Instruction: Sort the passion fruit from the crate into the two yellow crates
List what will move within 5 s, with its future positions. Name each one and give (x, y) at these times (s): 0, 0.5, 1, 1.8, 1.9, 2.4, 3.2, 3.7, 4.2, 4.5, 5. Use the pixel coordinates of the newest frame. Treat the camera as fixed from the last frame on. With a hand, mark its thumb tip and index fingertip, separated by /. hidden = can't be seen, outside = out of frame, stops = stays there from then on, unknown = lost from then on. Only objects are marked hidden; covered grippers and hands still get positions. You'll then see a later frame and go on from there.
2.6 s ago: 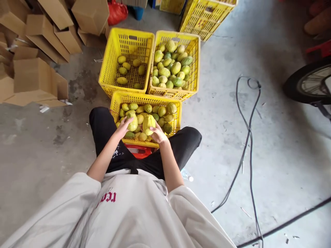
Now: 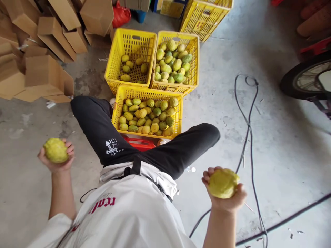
bumpy yellow-green fruit: (56, 150) (134, 119) (139, 115) (138, 119) (137, 118) (137, 116) (139, 117) (143, 116) (146, 92) (148, 87) (150, 89)
ridged yellow fruit: (223, 183) (156, 128) (154, 117) (153, 121) (152, 121) (153, 119) (153, 124) (158, 118) (163, 89) stops
left hand: (44, 141)/(64, 141) (134, 110)/(137, 110) (135, 106)/(141, 105) (132, 111)/(141, 111) (132, 110)/(140, 110) (131, 110)/(139, 109) (134, 112)/(141, 109) (142, 109)/(145, 108) (146, 82)/(150, 81) (150, 80)/(153, 78) (147, 82)/(152, 80)
right hand: (233, 178)/(214, 171) (158, 124)/(154, 120) (158, 114)/(154, 114) (156, 116)/(150, 117) (154, 116)/(149, 118) (156, 115)/(149, 115) (159, 117)/(152, 114) (161, 110)/(156, 110) (162, 78)/(156, 82) (162, 79)/(158, 81) (168, 86)/(160, 86)

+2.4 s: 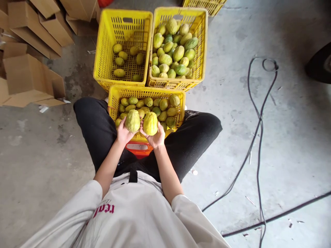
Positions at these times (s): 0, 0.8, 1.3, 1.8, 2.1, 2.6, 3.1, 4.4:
bumpy yellow-green fruit: (132, 121) (134, 123) (138, 121) (140, 94) (141, 88) (145, 88) (148, 94) (149, 84)
ridged yellow fruit: (150, 124) (150, 130) (155, 124) (159, 92) (160, 89) (161, 91) (163, 94) (167, 82)
left hand: (125, 115)/(134, 112) (128, 118)/(137, 113) (136, 115)/(140, 111) (139, 83)/(144, 80) (143, 80)/(148, 75) (140, 81)/(147, 78) (149, 83)/(156, 82) (151, 75)/(153, 76)
right hand: (153, 120)/(146, 119) (156, 123)/(148, 119) (158, 115)/(152, 114) (157, 79)/(151, 83) (158, 78)/(153, 79) (166, 83)/(156, 86) (165, 84)/(158, 87) (167, 76)/(162, 78)

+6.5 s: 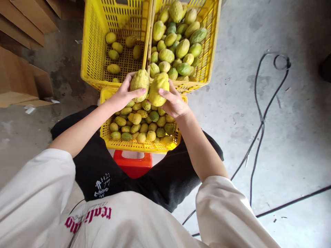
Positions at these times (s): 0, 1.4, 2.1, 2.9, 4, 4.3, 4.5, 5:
left hand: (146, 80)/(141, 70) (145, 87)/(143, 75) (146, 87)/(148, 79) (145, 79)/(149, 76) (147, 77)/(151, 75) (148, 83)/(150, 75) (148, 77)/(150, 71) (143, 78)/(151, 71)
right hand: (155, 87)/(155, 79) (169, 76)/(156, 78) (158, 86)/(160, 72) (166, 73)/(154, 76) (166, 71)/(157, 75) (160, 82)/(155, 83) (160, 83)/(155, 81) (167, 79)/(156, 85)

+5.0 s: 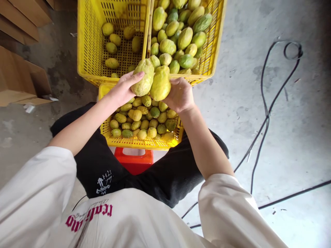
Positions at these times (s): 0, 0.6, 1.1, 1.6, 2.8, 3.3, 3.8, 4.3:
bumpy yellow-green fruit: (143, 77) (141, 85) (140, 84) (139, 83) (142, 85) (141, 84) (138, 88) (134, 103)
ridged yellow fruit: (161, 83) (159, 88) (159, 84) (158, 86) (159, 86) (159, 85) (155, 90) (154, 121)
left hand: (142, 72)/(150, 65) (150, 81)/(148, 73) (140, 73)/(147, 70) (142, 71)/(148, 66) (141, 81)/(148, 73) (135, 78)/(148, 79) (142, 84)/(144, 80) (134, 111)/(137, 102)
right hand: (168, 72)/(156, 79) (156, 79)/(154, 78) (164, 74)/(150, 75) (156, 78)/(148, 75) (164, 80)/(157, 76) (157, 80)/(152, 78) (151, 84)/(153, 84) (158, 128)/(150, 119)

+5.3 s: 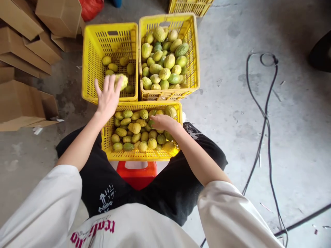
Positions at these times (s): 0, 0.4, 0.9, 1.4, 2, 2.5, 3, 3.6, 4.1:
oval greenish fruit: (117, 147) (117, 147) (117, 147) (117, 147) (117, 147) (120, 148) (134, 133) (154, 112) (177, 90)
left hand: (127, 101)/(124, 79) (125, 121)/(125, 117) (127, 125)/(127, 120) (127, 125)/(127, 121) (115, 142)/(117, 142) (120, 154)/(122, 145) (136, 138)/(135, 130) (147, 106)/(145, 111) (144, 124)/(144, 119)
right hand: (153, 125)/(150, 121) (154, 124)/(152, 121) (153, 126)/(152, 124) (152, 128)/(150, 125) (151, 136)/(150, 134) (156, 142)/(153, 140) (155, 134)/(150, 129) (146, 119)/(148, 105) (176, 79)/(167, 79)

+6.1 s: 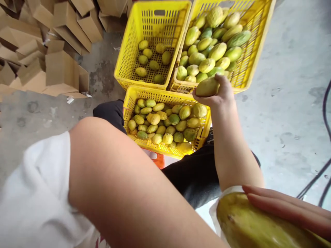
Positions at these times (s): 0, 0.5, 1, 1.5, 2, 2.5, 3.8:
oval greenish fruit: (207, 87) (206, 89) (194, 91) (198, 96) (190, 88) (188, 92) (191, 86)
pale yellow fruit: hidden hidden (163, 88) (168, 83) (167, 83) (167, 86) (169, 80)
right hand: (217, 74)/(211, 80) (214, 76)/(210, 82) (207, 74)/(198, 78) (201, 78)/(195, 83) (199, 74)/(194, 78) (198, 76)/(191, 79) (197, 73)/(196, 75)

